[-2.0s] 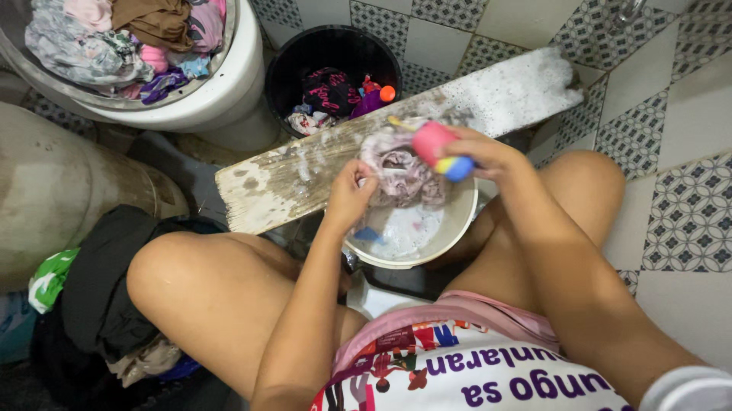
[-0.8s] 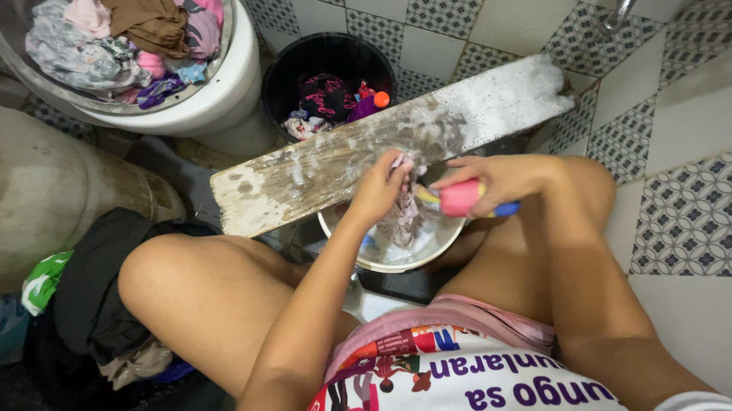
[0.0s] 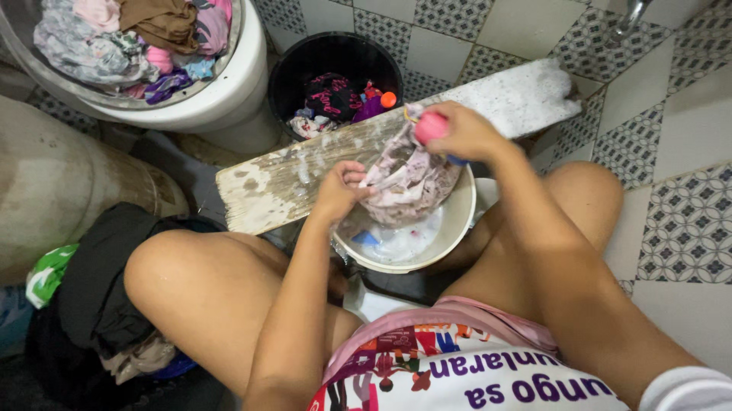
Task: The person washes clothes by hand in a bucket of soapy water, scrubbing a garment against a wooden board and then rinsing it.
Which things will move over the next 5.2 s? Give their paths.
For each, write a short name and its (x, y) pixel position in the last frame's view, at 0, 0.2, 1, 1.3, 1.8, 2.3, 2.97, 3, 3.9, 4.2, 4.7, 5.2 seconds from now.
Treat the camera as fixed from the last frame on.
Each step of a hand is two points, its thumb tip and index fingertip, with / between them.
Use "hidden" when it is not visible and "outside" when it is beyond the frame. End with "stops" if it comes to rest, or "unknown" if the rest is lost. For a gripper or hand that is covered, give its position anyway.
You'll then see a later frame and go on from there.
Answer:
pale pink printed garment: (408, 183) (404, 181) (398, 190) (402, 187) (419, 160) (408, 181) (435, 191) (436, 191) (425, 192) (425, 180) (399, 171) (419, 156)
pink, yellow and blue scrubbing sponge: (436, 132) (427, 136) (411, 135) (397, 138) (363, 172) (421, 117) (490, 154) (490, 156) (480, 183) (468, 186) (408, 117) (371, 134)
left hand: (372, 192)/(363, 171) (360, 186)/(356, 172) (357, 180)/(363, 170) (362, 181)/(351, 178) (357, 183)/(354, 182) (358, 186)/(345, 184) (435, 155)/(424, 159) (440, 152)/(429, 158) (435, 134)/(420, 143) (433, 142)/(420, 157) (347, 174)/(333, 177) (344, 175)/(338, 173)
right hand: (432, 150)/(427, 118) (423, 153)/(423, 117) (403, 148)/(394, 123) (390, 145)/(388, 131) (366, 177)/(348, 161) (408, 116)/(416, 100) (486, 154)/(475, 133) (485, 153)/(476, 130) (480, 184)/(450, 150) (458, 197)/(444, 161) (403, 126)/(405, 104) (371, 139)/(366, 128)

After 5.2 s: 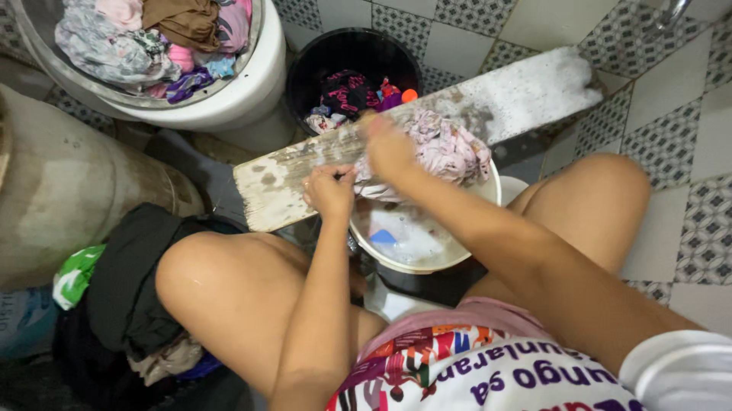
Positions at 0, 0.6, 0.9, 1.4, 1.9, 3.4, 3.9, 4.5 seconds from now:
pale pink printed garment: (429, 154) (432, 156) (412, 170) (425, 152) (418, 166) (412, 164) (401, 171) (402, 161)
pink, yellow and blue scrubbing sponge: (380, 132) (390, 128) (404, 135) (495, 102) (519, 114) (507, 105) (424, 109) (444, 144)
left hand: (353, 174)/(346, 172) (353, 177)/(345, 172) (351, 177)/(345, 172) (429, 168)/(427, 168) (409, 141)/(416, 131) (351, 155)/(378, 150) (354, 159)/(380, 152) (394, 204)/(380, 202)
right hand: (380, 138)/(375, 126) (388, 140)/(385, 130) (396, 133)/(390, 108) (474, 105)/(490, 77) (404, 169)/(408, 157) (488, 127)/(507, 89) (400, 130)/(397, 110) (440, 160)/(467, 128)

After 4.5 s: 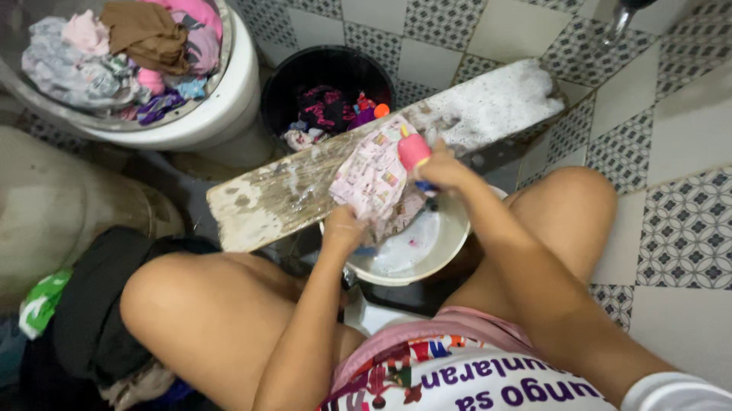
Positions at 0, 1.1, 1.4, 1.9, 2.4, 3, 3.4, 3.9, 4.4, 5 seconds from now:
pale pink printed garment: (377, 178) (390, 182) (388, 154) (389, 154) (383, 166) (394, 173) (382, 185) (410, 188) (387, 193) (390, 197)
pink, yellow and blue scrubbing sponge: (417, 160) (338, 179) (334, 180) (326, 179) (359, 144) (342, 201) (435, 164) (511, 119) (393, 136) (383, 134)
left hand: (372, 221)/(358, 220) (326, 200)/(307, 160) (327, 193)/(312, 166) (325, 199)/(313, 194) (332, 202)/(315, 196) (331, 208)/(317, 202) (331, 187)/(327, 187) (344, 189)/(359, 193) (329, 201)/(351, 195) (333, 203)/(352, 197)
right hand: (414, 175)/(438, 143) (362, 170)/(336, 160) (324, 206)/(323, 165) (346, 149)/(343, 136) (354, 148)/(350, 135) (347, 204)/(342, 188) (429, 152)/(442, 143) (517, 122)/(505, 86) (384, 156)/(370, 140) (376, 142)/(373, 135)

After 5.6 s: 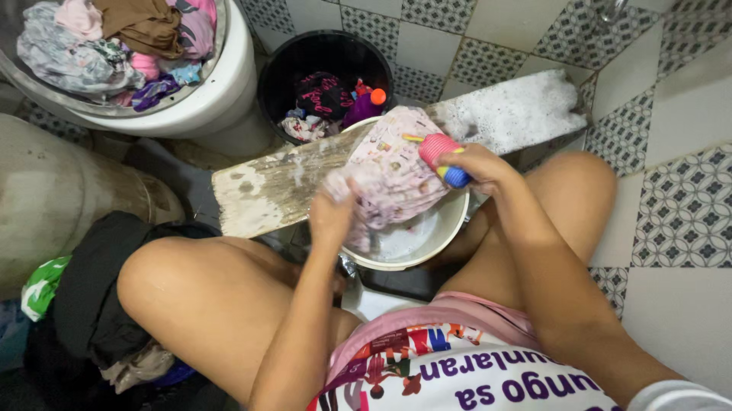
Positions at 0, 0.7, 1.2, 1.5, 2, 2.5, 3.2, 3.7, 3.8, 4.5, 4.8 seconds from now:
pale pink printed garment: (395, 171) (422, 185) (408, 174) (410, 189) (416, 200) (394, 182) (401, 176) (409, 158) (398, 162) (404, 173) (434, 188)
pink, yellow and blue scrubbing sponge: (445, 159) (489, 142) (459, 128) (428, 166) (449, 123) (402, 123) (444, 165) (357, 163) (385, 149) (472, 111) (483, 131)
left hand: (354, 187)/(345, 184) (393, 195)/(391, 210) (368, 189)/(365, 177) (383, 186)/(403, 186) (363, 181)/(379, 177) (351, 183)/(358, 183) (422, 200)/(412, 211) (353, 187)/(355, 172) (352, 185)/(353, 179) (371, 167)/(387, 158) (426, 154)/(447, 143)
right hand: (437, 159)/(437, 158) (494, 140)/(490, 123) (464, 122)/(458, 119) (434, 156)/(433, 151) (440, 134)/(458, 102) (400, 124)/(384, 128) (437, 185)/(456, 164) (356, 177)/(346, 158) (380, 167)/(370, 147) (464, 129)/(463, 101) (418, 165)/(417, 141)

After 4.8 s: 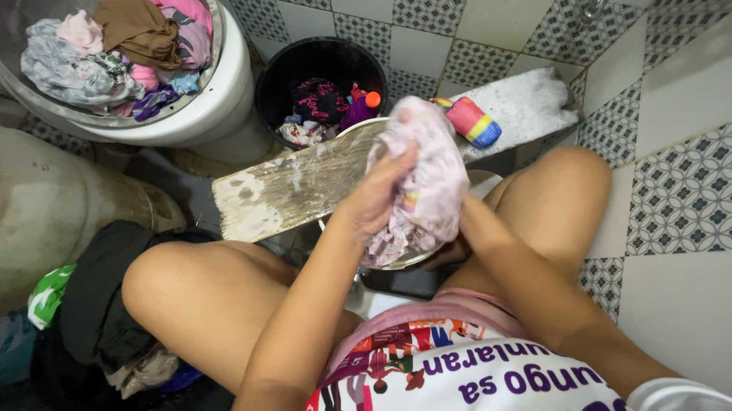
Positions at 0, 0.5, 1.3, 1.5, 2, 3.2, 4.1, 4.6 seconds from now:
pale pink printed garment: (421, 183) (417, 195) (371, 192) (379, 203) (360, 202) (399, 195) (391, 192) (408, 213)
left hand: (410, 148)/(430, 137) (462, 248)/(426, 193) (329, 176)/(354, 172) (327, 175)/(373, 173) (337, 200)/(346, 156) (394, 219)/(382, 190) (404, 236)/(384, 204) (346, 178)/(365, 178)
right hand: (406, 162)/(404, 139) (409, 134)/(381, 151) (394, 173)/(375, 168) (377, 164)/(367, 129) (385, 201)/(389, 188) (394, 169)/(406, 160) (388, 182)/(392, 171) (388, 233)/(401, 233)

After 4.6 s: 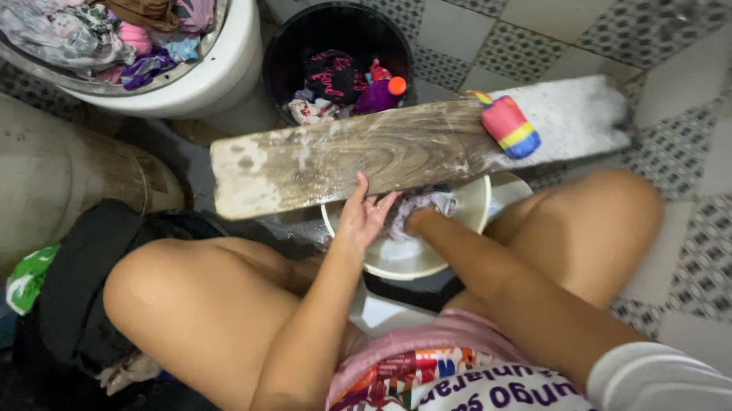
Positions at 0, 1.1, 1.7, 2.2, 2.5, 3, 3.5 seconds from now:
pale pink printed garment: (419, 211) (409, 180) (412, 199) (388, 208) (426, 174) (410, 196) (389, 220)
soapy wooden board: (419, 146) (385, 142) stops
left hand: (358, 175)/(378, 174) (368, 180)/(376, 188) (346, 191)/(351, 198) (404, 232)/(374, 184) (412, 206)/(407, 183) (400, 205)/(382, 174) (391, 185)/(396, 186)
right hand: (397, 231)/(410, 231) (407, 162)/(408, 166) (448, 169)/(458, 170) (390, 207)/(397, 205) (452, 148)/(443, 151) (423, 183)/(411, 182) (406, 172)/(394, 190)

